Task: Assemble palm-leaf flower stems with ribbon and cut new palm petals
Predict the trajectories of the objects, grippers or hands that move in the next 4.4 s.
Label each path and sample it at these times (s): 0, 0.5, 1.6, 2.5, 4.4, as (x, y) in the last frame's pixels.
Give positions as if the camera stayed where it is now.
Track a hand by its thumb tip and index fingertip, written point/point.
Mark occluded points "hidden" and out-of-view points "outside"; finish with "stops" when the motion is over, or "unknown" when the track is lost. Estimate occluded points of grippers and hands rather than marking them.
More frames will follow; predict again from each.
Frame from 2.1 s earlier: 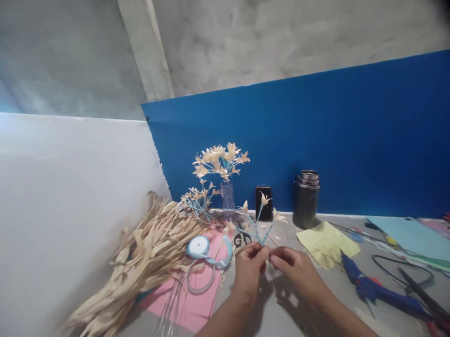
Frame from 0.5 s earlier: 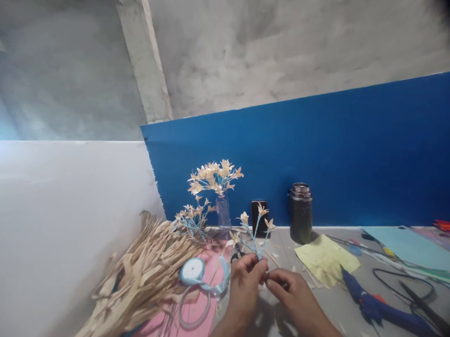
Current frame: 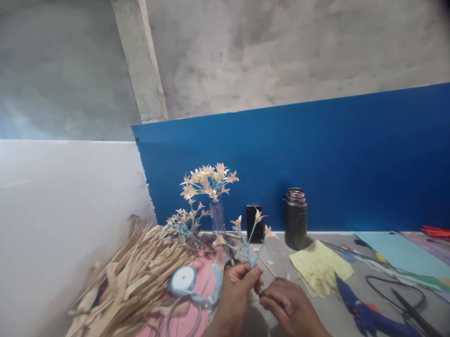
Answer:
palm-leaf flower sprig with blue stem: (248, 243) (257, 245) (258, 254) (258, 256) (234, 233)
left hand: (262, 268)/(263, 280) (268, 281)/(266, 293) (266, 287)/(267, 289) (268, 286)/(270, 298) (241, 262)/(240, 263)
right hand: (263, 295)/(265, 315) (265, 294)/(269, 315) (270, 291)/(266, 305) (266, 296)/(266, 312) (269, 296)/(265, 307)

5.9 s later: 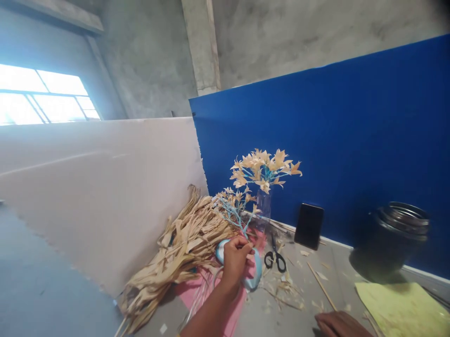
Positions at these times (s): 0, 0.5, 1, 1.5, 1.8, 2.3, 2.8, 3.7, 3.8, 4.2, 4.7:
palm-leaf flower sprig with blue stem: (240, 213) (234, 204) (236, 204) hidden hidden hidden hidden hidden hidden hidden hidden
light blue ribbon spool: (222, 250) (222, 250) (222, 250) (222, 250) (222, 250) (234, 250) (231, 252) stops
thin wooden stick: (322, 286) (322, 286) (322, 286) (322, 286) (322, 286) (322, 286) (322, 286) (338, 309) (333, 308) (321, 334) (324, 335)
left hand: (253, 243)/(250, 248) (241, 222)/(240, 225) (240, 234)/(247, 234) outside outside (266, 286)/(271, 284) (265, 287)/(265, 298) (282, 281)/(282, 291) (283, 278)/(283, 287) (313, 273)/(316, 277) (330, 273)/(330, 279)

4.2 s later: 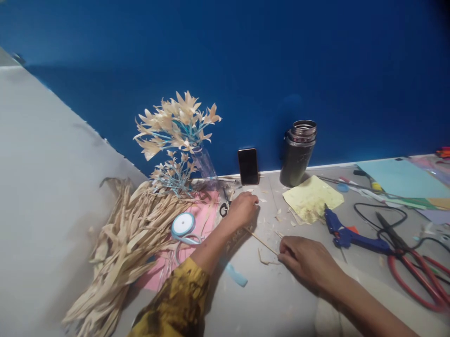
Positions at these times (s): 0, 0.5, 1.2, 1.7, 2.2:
thin wooden stick: (262, 242) (266, 239) (268, 237) (278, 244) (266, 240)
left hand: (254, 206)/(257, 207) (265, 199)/(267, 203) (267, 196)/(268, 199) (276, 221)/(278, 225) (261, 207)/(265, 211)

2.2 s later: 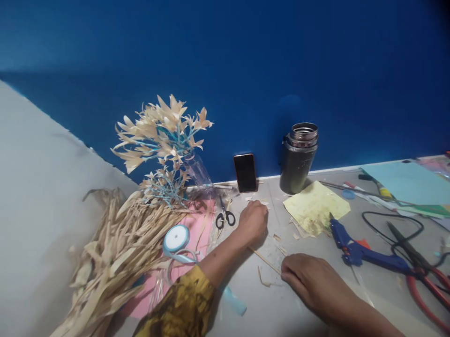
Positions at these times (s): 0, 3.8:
thin wooden stick: (266, 262) (257, 261)
left hand: (261, 217)/(265, 222) (162, 275)/(159, 272)
right hand: (286, 272)/(290, 284) (279, 282)/(279, 285)

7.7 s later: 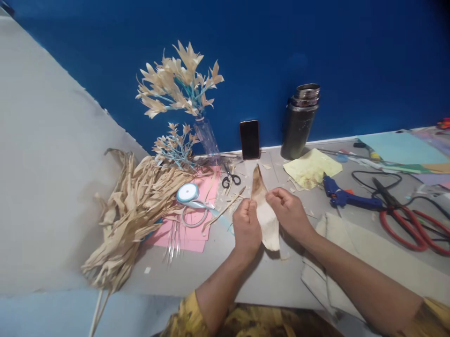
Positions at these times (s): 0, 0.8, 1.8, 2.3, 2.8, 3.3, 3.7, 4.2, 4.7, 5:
small black scissors: (230, 178) (230, 178) (230, 178) (230, 178) (230, 178) (230, 178) (230, 178) (230, 178) (227, 179) (236, 192)
dried palm leaf strip: (264, 210) (255, 197) (272, 195) (254, 194) (269, 198) (272, 202) (289, 213) (214, 185) (193, 198) (215, 194)
left hand: (250, 200)/(254, 213) (260, 211)/(261, 215) (185, 201)/(177, 195) (255, 205)/(257, 217) (266, 200)/(265, 210) (277, 209)/(275, 220) (290, 217)/(285, 226) (217, 197)/(205, 204) (195, 206)/(188, 220) (220, 199)/(219, 207)
right hand: (266, 196)/(268, 206) (264, 210)/(267, 217) (269, 193)/(267, 209) (260, 208)/(267, 217) (271, 195)/(275, 207) (273, 189)/(270, 197) (290, 177)/(287, 184) (269, 196)/(272, 204) (229, 180)/(231, 175) (246, 191)/(247, 193)

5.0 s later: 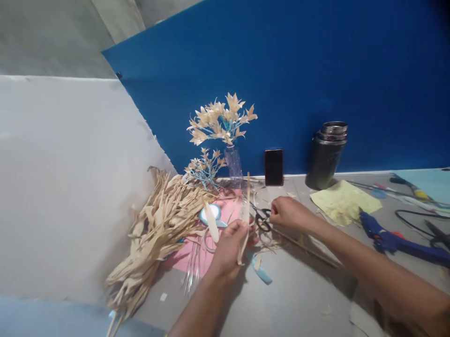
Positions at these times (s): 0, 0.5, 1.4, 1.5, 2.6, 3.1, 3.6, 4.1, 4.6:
thin wooden stick: (302, 247) (302, 247) (302, 247) (302, 247) (298, 241) (266, 225) (271, 228) (294, 230) (285, 236)
small black scissors: (262, 217) (286, 236) (303, 245) (303, 244) (302, 226) stops
dried palm leaf strip: (245, 217) (278, 227) (260, 239) (261, 238) (268, 223) (275, 226) (281, 245) (287, 238) (283, 246)
left hand: (252, 223)/(248, 232) (284, 235)/(278, 245) (257, 246)/(253, 257) (258, 244)/(253, 256) (273, 228)/(264, 234) (277, 230)/(272, 236) (290, 242)/(286, 247) stops
right hand: (273, 218)/(275, 220) (293, 244)/(296, 247) (306, 257)/(322, 264) (309, 254)/(320, 259) (315, 248)/(316, 250) (288, 234)/(299, 257) (285, 234)/(293, 255) (311, 218)/(301, 218) (285, 235)/(293, 249)

